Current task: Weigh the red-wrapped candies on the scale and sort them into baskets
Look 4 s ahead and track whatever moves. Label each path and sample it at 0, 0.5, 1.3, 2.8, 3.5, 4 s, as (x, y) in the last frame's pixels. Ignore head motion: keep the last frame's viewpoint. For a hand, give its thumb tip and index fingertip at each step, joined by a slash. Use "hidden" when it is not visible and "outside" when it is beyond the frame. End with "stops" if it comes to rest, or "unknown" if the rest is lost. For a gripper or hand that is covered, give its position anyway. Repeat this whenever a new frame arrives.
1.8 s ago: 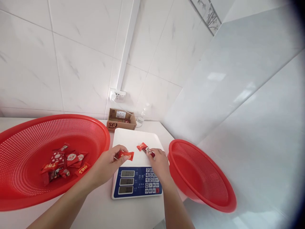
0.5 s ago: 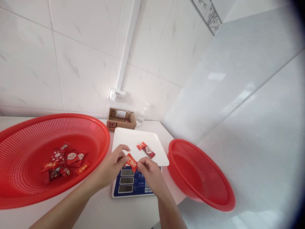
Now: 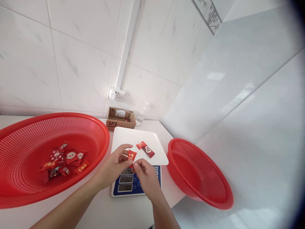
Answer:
small orange-red candy with yellow lettering: (131, 157) (136, 165) (133, 164) (134, 160) (136, 158) (135, 160)
left hand: (133, 160)/(133, 148) (135, 161)/(136, 155) (129, 154)/(130, 148) (134, 162)/(136, 160) (135, 157)/(131, 164) (133, 160)/(132, 151)
right hand: (134, 162)/(133, 168) (139, 160)/(140, 167) (139, 160)/(139, 168) (138, 163)/(137, 158) (140, 162)/(140, 168) (137, 163)/(141, 164)

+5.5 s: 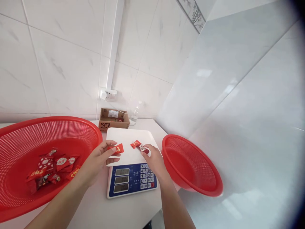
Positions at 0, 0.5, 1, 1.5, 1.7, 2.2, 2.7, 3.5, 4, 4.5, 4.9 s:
small orange-red candy with yellow lettering: (117, 149) (119, 150) (114, 154) (108, 151) (106, 149) (112, 153) (111, 152) (119, 160) (130, 144) stops
dark red candy with round white emblem: (143, 149) (145, 148) (123, 158) (117, 155) (114, 154) (119, 156) (131, 146) (138, 148) stops
small orange-red candy with pale lettering: (135, 144) (135, 144) (135, 144) (134, 145) (134, 144) (135, 138) stops
left hand: (118, 146)/(117, 145) (119, 156)/(120, 147) (127, 152)/(126, 156) (121, 146)/(120, 148) (119, 146)/(118, 149) (124, 150)/(123, 152) (122, 150)/(117, 150) (121, 160)/(121, 146) (116, 146)/(109, 133) (119, 151)/(116, 142) (121, 154)/(118, 145)
right hand: (143, 151)/(143, 147) (145, 153)/(145, 146) (127, 165)/(126, 161) (140, 146)/(133, 140) (138, 146)/(132, 142) (136, 139)/(134, 141) (133, 146)/(132, 141) (122, 155)/(119, 150) (134, 141)/(131, 141) (177, 151)/(176, 148) unknown

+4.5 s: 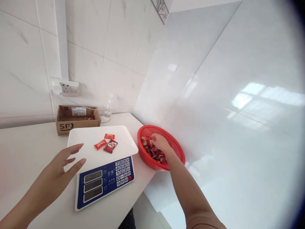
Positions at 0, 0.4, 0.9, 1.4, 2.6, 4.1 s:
large red snack packet with yellow text: hidden hidden hidden hidden (102, 166) (89, 154)
small red candy with gold print: hidden hidden hidden hidden (111, 179) (122, 154)
left hand: (83, 157)/(81, 146) (86, 159)/(84, 149) (84, 159)/(83, 150) (84, 161)/(84, 149) (100, 169)/(98, 150) (65, 153)/(68, 144)

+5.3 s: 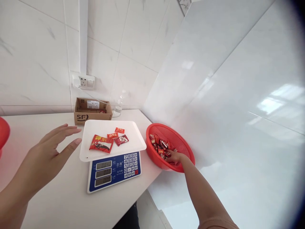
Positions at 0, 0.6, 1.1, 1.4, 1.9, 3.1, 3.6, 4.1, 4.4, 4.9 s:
large red snack packet with yellow text: (102, 144) (102, 144) (102, 144) (102, 144) (102, 144) (102, 144) (102, 144) (102, 144) (103, 147) (94, 142)
oblong red candy with white label: hidden (171, 149) (157, 140) (124, 146) (111, 148) stops
bunch of dark red and white candies: hidden (173, 151) (159, 142) (131, 148) (149, 145) hidden hidden hidden hidden hidden

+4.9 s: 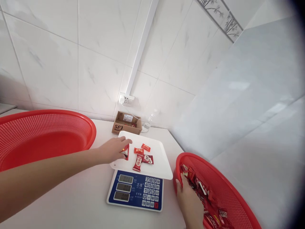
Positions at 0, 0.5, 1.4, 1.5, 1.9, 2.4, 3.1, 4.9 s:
dark red candy with round white emblem: (148, 159) (148, 159) (148, 159) (148, 159) (148, 159) (153, 161) (149, 150) hidden
large red snack packet with yellow text: (125, 151) (54, 156) stops
oblong red candy with white label: (138, 163) (138, 163) (138, 163) (138, 163) (140, 155) hidden hidden hidden
right hand: (181, 180)/(181, 174) (181, 179)/(181, 173) (181, 181)/(180, 175) (180, 181)/(180, 175) (180, 181)/(181, 174) (181, 181)/(181, 174) (181, 182)/(181, 174) (196, 178)/(193, 173)

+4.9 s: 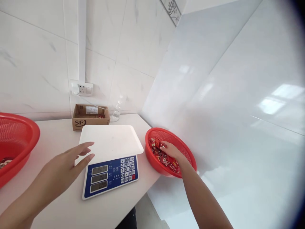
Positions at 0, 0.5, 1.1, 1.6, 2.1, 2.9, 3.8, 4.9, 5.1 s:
square dark red candy with gold characters: hidden hidden hidden (167, 138) (79, 145) stops
red candy packet with dark picture: hidden hidden hidden hidden hidden (110, 144) (80, 142) stops
left hand: (91, 153)/(90, 145) (83, 151)/(85, 144) (84, 151)/(87, 145) (86, 154)/(88, 146) (85, 155)/(90, 147) (100, 160)/(103, 145) (78, 144)/(72, 145) (79, 145)/(77, 139) (81, 145)/(79, 136)
right hand: (160, 146)/(158, 143) (153, 148)/(155, 144) (161, 154)/(159, 151) (166, 142)/(165, 140) (119, 144)/(120, 142) (114, 142)/(118, 139) (114, 143)/(120, 136) (120, 134)/(121, 132) (119, 138)/(120, 138)

